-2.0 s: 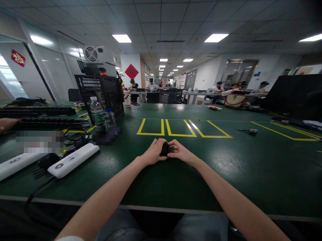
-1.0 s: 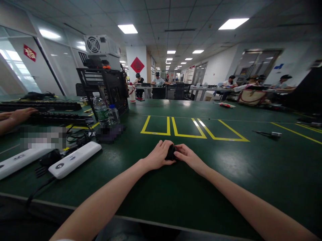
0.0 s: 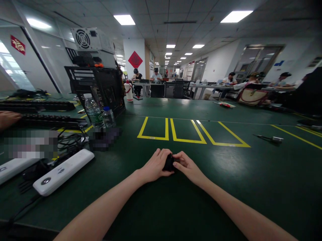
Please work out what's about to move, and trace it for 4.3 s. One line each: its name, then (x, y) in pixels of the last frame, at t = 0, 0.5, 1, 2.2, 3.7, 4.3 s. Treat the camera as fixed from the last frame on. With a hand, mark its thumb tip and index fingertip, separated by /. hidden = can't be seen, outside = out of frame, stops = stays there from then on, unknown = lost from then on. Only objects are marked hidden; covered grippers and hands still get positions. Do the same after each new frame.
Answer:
black computer mouse: (169, 163) (168, 164) (168, 165) (168, 163) (60, 191) (144, 170)
right hand: (175, 164)/(173, 159) (174, 166)/(172, 161) (174, 168)/(173, 162) (173, 173)/(173, 160) (36, 217)/(71, 169) (145, 166)/(148, 163)

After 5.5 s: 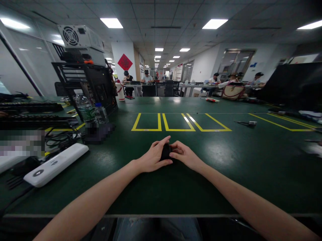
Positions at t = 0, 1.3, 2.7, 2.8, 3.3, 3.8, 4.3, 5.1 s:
left hand: (172, 162)/(171, 137) (170, 162)/(170, 141) stops

